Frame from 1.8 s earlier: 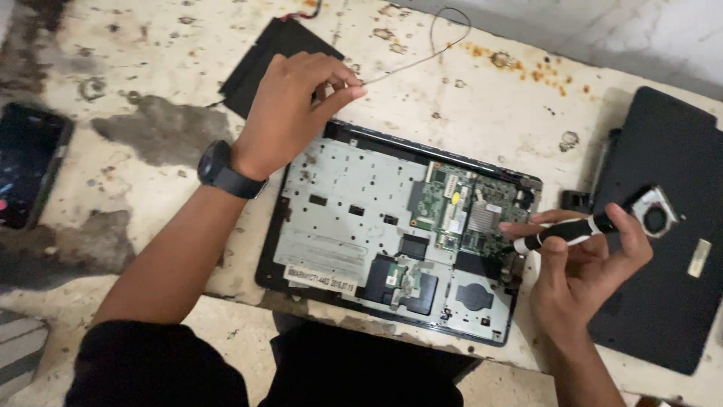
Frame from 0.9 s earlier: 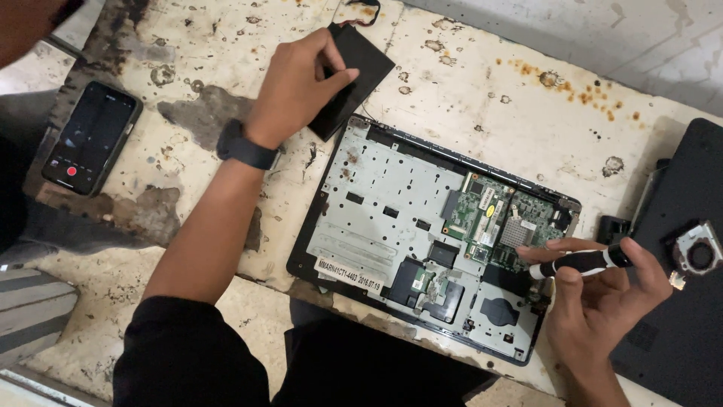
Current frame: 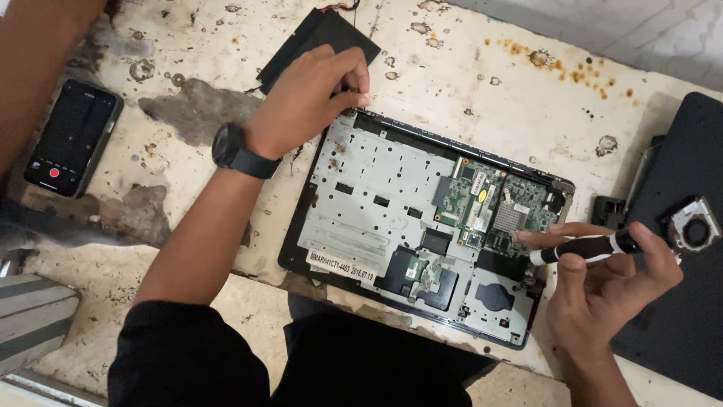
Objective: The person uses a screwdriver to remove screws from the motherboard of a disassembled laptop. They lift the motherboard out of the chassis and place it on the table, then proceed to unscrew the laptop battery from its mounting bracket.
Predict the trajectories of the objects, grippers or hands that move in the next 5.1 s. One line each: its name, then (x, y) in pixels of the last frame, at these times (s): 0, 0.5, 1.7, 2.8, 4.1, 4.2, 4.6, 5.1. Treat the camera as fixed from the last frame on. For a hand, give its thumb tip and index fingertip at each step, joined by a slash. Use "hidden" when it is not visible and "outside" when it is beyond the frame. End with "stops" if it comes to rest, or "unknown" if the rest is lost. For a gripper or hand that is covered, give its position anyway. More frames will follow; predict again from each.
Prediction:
black and white screwdriver: (578, 249) (635, 255) (596, 229) (572, 244) (577, 240) (586, 239) (580, 244) (580, 234)
left hand: (367, 100)/(359, 94) (362, 87)/(358, 80) (410, 129)/(411, 126) (407, 134)/(415, 123) stops
right hand: (573, 257)/(631, 232) (617, 268)/(703, 250) (581, 232)/(649, 223) (562, 248)/(627, 244) (552, 242)/(630, 237) (587, 255)/(641, 237) (552, 242)/(635, 244) (572, 242)/(634, 227)

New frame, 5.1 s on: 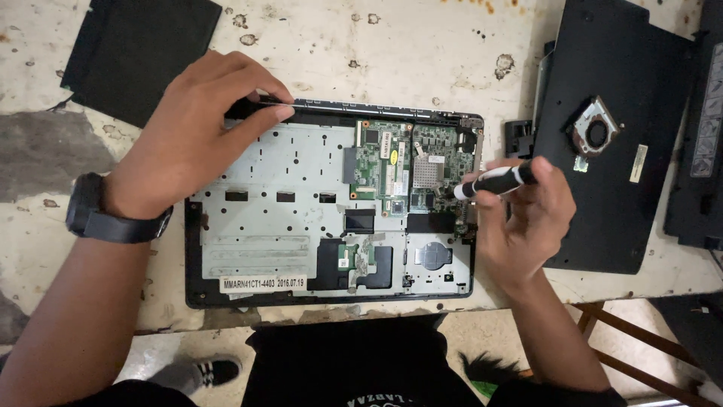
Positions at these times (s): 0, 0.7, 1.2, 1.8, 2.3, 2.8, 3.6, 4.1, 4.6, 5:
black and white screwdriver: (493, 182) (495, 186) (493, 193) (541, 180) (582, 200) (587, 208) (582, 211) (525, 153) (484, 110) (470, 110)
left hand: (282, 114)/(289, 100) (286, 113)/(290, 105) (285, 114)/(288, 103) (311, 112)/(300, 98) (447, 201)/(453, 193) (450, 209)/(450, 192) (356, 55)/(351, 55) (432, 313)/(462, 244) (428, 306)/(458, 243) (425, 306)/(458, 244)
right hand: (488, 190)/(540, 165) (466, 192)/(540, 165) (473, 205)/(543, 176) (532, 179)/(609, 161) (572, 200)/(668, 193) (577, 212)/(675, 201) (566, 213)/(666, 203) (501, 160)/(590, 135) (474, 117)/(537, 82) (458, 119)/(515, 78)

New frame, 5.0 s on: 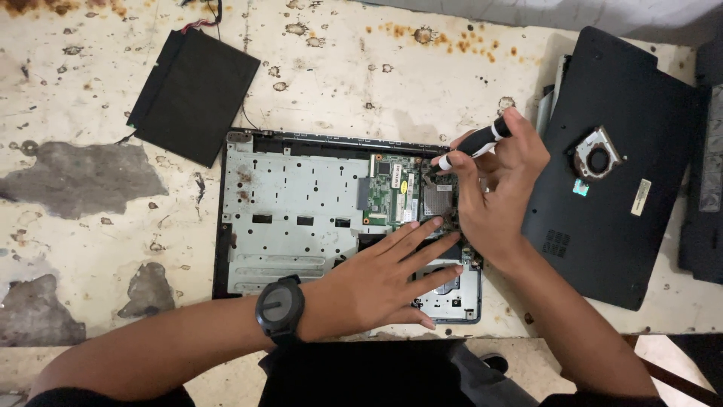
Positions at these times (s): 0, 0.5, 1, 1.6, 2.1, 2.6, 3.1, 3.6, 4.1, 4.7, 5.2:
black and white screwdriver: (471, 145) (452, 160) (456, 160) (465, 150) (463, 150) (464, 151) (465, 148) (481, 147) (472, 142) (483, 127) (485, 126)
right hand: (461, 152)/(508, 118) (441, 170)/(471, 144) (441, 165)/(485, 139) (457, 162)/(491, 125) (438, 159)/(488, 124) (428, 168)/(488, 126) (432, 165)/(493, 124) (464, 158)/(521, 117) (452, 154)/(507, 111) (465, 140)/(519, 94) (468, 134)/(521, 90)

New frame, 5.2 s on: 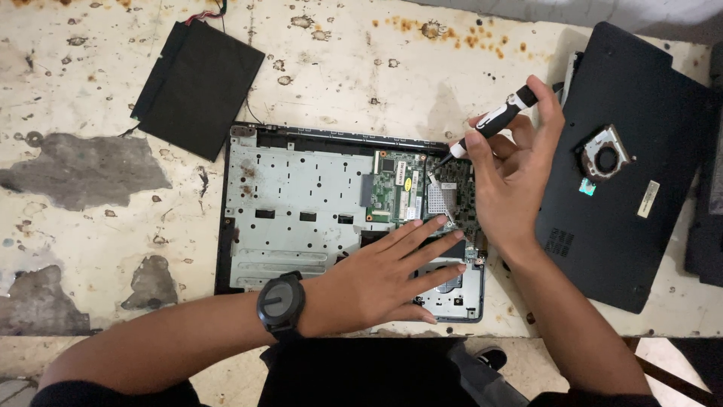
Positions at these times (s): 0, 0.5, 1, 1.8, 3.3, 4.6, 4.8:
black and white screwdriver: (491, 123) (490, 126) (476, 141) (486, 143) (474, 142) (515, 187) (565, 178)
left hand: (435, 322)/(466, 267) (435, 323)/(464, 266) (433, 323)/(465, 266) (433, 322)/(466, 266) (434, 323)/(463, 267) (424, 224)/(431, 223) (397, 183)/(402, 172)
right hand: (474, 131)/(529, 87) (472, 135)/(529, 92) (454, 150)/(505, 113) (463, 152)/(526, 113) (453, 158)/(506, 117) (487, 199)/(575, 163) (537, 180)/(657, 165)

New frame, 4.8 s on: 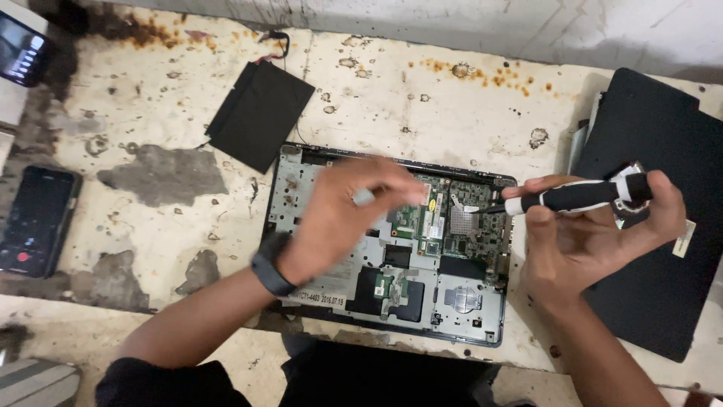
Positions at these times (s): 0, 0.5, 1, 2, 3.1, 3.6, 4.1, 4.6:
black and white screwdriver: (568, 198) (586, 197) (600, 203) (629, 211) (553, 208) (558, 205) (577, 202) (573, 182)
small square metal heatsink: (464, 219) (464, 219) (464, 219) (437, 206) (368, 63) (365, 66) (362, 77) (362, 77)
left hand: (418, 197)/(423, 187) (360, 114)/(373, 81) (393, 145)/(403, 136) (432, 211)/(440, 193) (351, 68)/(343, 60) (355, 75)/(344, 71) (345, 88)/(336, 89) (388, 209)/(399, 185)
right hand: (545, 201)/(648, 187) (547, 200)/(653, 187) (559, 198)/(673, 206) (588, 204)/(718, 221) (527, 206)/(602, 213) (523, 206)/(610, 208) (548, 199)/(642, 206) (550, 184)/(642, 164)

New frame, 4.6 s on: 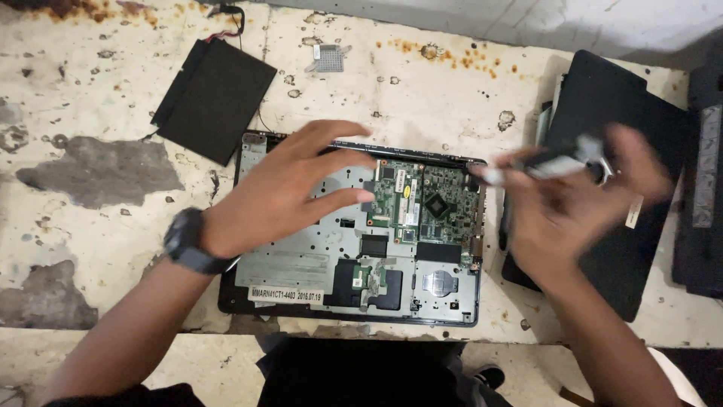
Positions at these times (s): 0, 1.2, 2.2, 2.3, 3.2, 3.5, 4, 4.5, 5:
black and white screwdriver: (544, 164) (448, 144) (442, 139) (449, 138) (447, 140) (438, 146) (447, 137) stops
left hand: (364, 199)/(374, 173) (369, 215)/(391, 165) stops
right hand: (521, 166)/(611, 145) (433, 156)/(468, 126) (439, 152)/(463, 118) (428, 154)/(471, 120) (432, 152)/(471, 122) (440, 158)/(459, 129) (443, 150)/(472, 117) (444, 150)/(471, 117) (449, 151)/(473, 113)

